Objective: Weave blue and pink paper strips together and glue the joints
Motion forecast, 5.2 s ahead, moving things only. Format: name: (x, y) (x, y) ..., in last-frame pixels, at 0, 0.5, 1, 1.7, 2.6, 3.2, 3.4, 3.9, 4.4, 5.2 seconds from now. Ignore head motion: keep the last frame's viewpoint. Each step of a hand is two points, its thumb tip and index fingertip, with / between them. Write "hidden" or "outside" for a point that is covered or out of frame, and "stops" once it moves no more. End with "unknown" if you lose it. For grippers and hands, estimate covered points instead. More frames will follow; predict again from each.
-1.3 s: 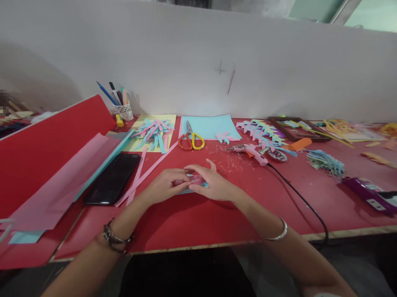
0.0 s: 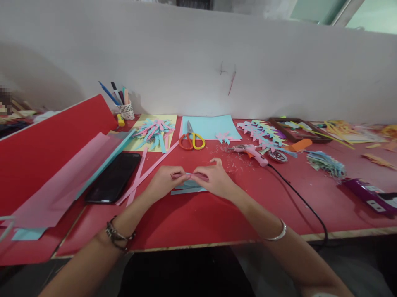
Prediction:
pink paper strip: (189, 176) (190, 174) (191, 174) (190, 173) (193, 173) (193, 171) (193, 170) (188, 163) (187, 159) (187, 154)
left hand: (191, 176)/(182, 183) (189, 172)/(185, 179) (188, 174)/(188, 177) (188, 173)/(188, 175) (187, 170)/(187, 174) (185, 169)/(186, 174) (185, 167)/(185, 173) (179, 160)/(179, 165) (168, 156)/(171, 160) (162, 152)/(165, 155)
right hand: (190, 176)/(194, 181) (192, 174)/(196, 179) (195, 175)/(196, 180) (191, 177)/(194, 182) (191, 178)/(187, 171) (190, 177)/(194, 178) (191, 176)/(195, 178) (198, 167)/(203, 173) (203, 161)/(209, 167) (210, 154)/(210, 159)

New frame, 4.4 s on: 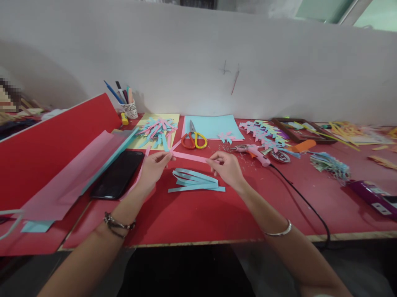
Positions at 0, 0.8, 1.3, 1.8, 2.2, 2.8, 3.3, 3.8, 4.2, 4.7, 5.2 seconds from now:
pink paper strip: (190, 157) (190, 152) (192, 152) (198, 164) stops
pink paper strip: (176, 145) (176, 145) (176, 145) (153, 167) (152, 170) (152, 171) (154, 168) (195, 178) (201, 154) (188, 172) (173, 171)
pink paper strip: (147, 153) (147, 153) (147, 153) (147, 153) (137, 204) (139, 190) stops
left hand: (171, 154)/(174, 159) (164, 150)/(168, 154) (166, 150)/(168, 154) (148, 180)/(139, 181) (143, 179)/(141, 177) (144, 177)/(143, 180) (143, 175)/(142, 179) (181, 185)/(179, 189) (174, 180)/(182, 179) (175, 175)/(183, 180) (170, 167)/(168, 177)
right hand: (205, 160)/(211, 166) (212, 153)/(212, 158) (213, 154)/(214, 160) (213, 160)/(211, 160) (210, 161)/(207, 161) (208, 162)/(206, 164) (208, 162)/(205, 166) (193, 177)/(184, 178) (208, 155)/(216, 179) (194, 181)/(193, 194) (191, 183)/(194, 193)

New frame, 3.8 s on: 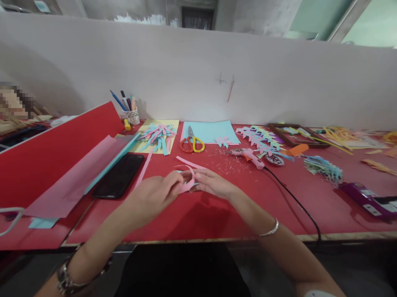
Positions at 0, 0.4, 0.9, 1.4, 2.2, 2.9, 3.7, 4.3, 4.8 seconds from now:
pink paper strip: (190, 177) (197, 156) (184, 172) (170, 171) (176, 175) (189, 180) (183, 179) (183, 178) (189, 179)
left hand: (178, 183)/(176, 188) (172, 180)/(179, 180) (173, 175)/(180, 180) (168, 167)/(166, 177) (181, 177)/(181, 183) (179, 177)/(179, 183) (184, 181)/(187, 182) (183, 177)/(182, 181) (186, 179)/(186, 179)
right hand: (188, 176)/(180, 178) (203, 157)/(210, 178) (189, 180)/(189, 192) (187, 183)/(190, 192) (183, 191)/(184, 188) (186, 183)/(187, 184) (184, 180)/(190, 190) (183, 180)/(193, 189) (183, 183)/(185, 179)

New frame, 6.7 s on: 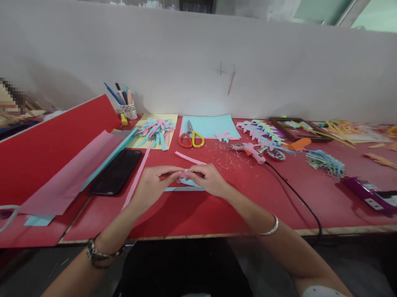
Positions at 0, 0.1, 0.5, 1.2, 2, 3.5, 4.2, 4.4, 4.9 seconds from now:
pink paper strip: (184, 173) (185, 173) (184, 174) (184, 174) (179, 166) (170, 156) (194, 148) (192, 148) (191, 149)
left hand: (181, 173)/(184, 173) (183, 173)/(184, 174) (183, 172)/(183, 177) (182, 172)/(181, 176) (166, 164)/(166, 166) (140, 154)/(141, 155) (128, 183)/(144, 174) (139, 185)/(150, 175) (140, 189)/(148, 178)
right hand: (184, 173)/(185, 182) (184, 173)/(184, 181) (185, 173)/(185, 183) (184, 174)/(185, 181) (191, 166)/(189, 173) (199, 158)/(197, 167) (208, 147)/(205, 155) stops

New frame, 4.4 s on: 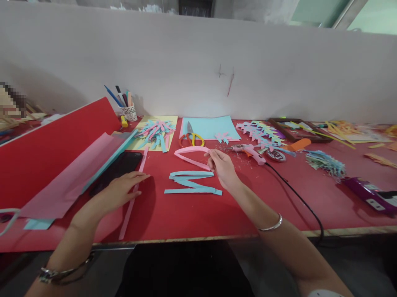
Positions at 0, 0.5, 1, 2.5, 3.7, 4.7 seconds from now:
pink paper strip: (192, 149) (191, 150) (191, 151) (182, 155) stops
pink paper strip: (133, 195) (135, 188) (138, 188) (187, 164) (183, 160) (184, 170)
left hand: (139, 187)/(150, 177) (140, 191)/(148, 180) (139, 186)/(145, 183) (185, 171)/(182, 175) (170, 159)/(171, 163) (183, 172)/(183, 174)
right hand: (208, 148)/(205, 157) (206, 149)/(204, 158) (206, 149)/(203, 158) (193, 167)/(195, 166) (200, 160)/(208, 168) (189, 171)/(189, 178)

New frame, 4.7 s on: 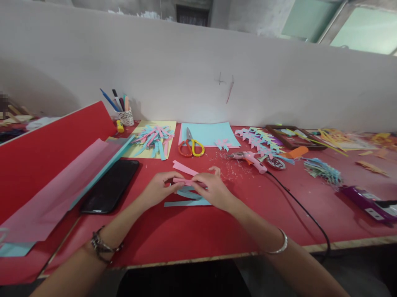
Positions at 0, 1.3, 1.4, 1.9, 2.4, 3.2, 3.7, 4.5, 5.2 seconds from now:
pink paper strip: (186, 181) (186, 179) (186, 181) (188, 181) (193, 182) (188, 184) (187, 183) (188, 182) (186, 172)
left hand: (185, 184)/(184, 185) (180, 176)/(177, 185) (181, 177)/(180, 186) (182, 179)/(186, 186) (184, 181)/(186, 188) (187, 185)/(187, 187) (185, 182)/(184, 189) (184, 180)/(184, 188) (172, 169)/(172, 177)
right hand: (190, 183)/(190, 189) (191, 179)/(193, 188) (191, 179)/(194, 189) (190, 179)/(197, 189) (188, 180)/(190, 178) (188, 184)/(185, 191) (187, 184)/(187, 189) (188, 182)/(189, 190) (198, 173)/(198, 180)

